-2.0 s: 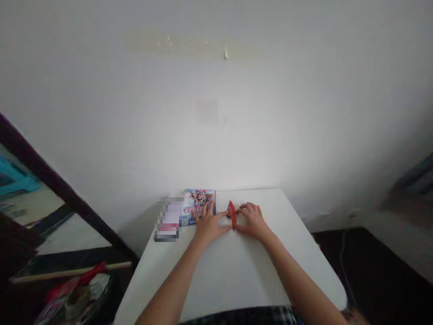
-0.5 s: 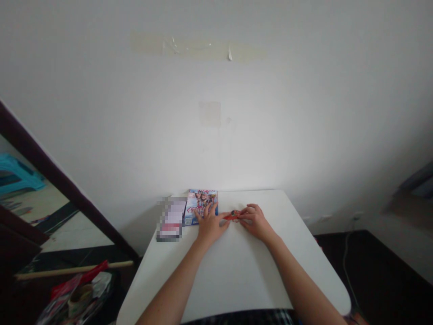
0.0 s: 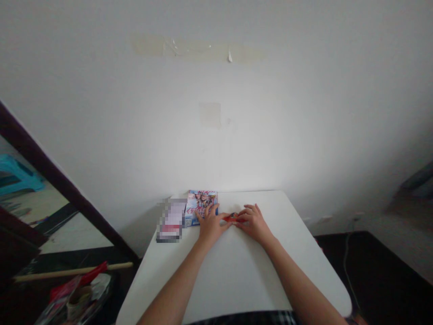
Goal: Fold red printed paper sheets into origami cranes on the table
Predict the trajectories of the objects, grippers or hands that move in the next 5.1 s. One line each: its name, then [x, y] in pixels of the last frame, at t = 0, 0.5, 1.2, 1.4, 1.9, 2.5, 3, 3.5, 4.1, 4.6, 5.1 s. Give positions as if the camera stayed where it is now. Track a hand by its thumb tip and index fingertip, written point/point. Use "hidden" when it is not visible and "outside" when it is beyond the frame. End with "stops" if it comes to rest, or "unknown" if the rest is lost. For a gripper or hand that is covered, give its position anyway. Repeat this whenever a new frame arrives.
right hand: [236, 224]/[235, 220] [236, 223]/[235, 221] [237, 218]/[238, 218] [237, 219]/[239, 218] [237, 218]/[239, 220] [238, 216]/[239, 221] [237, 215]/[239, 221] [237, 217]/[240, 221] [237, 218]/[240, 220] [239, 220]/[239, 217] [243, 221]/[239, 217]

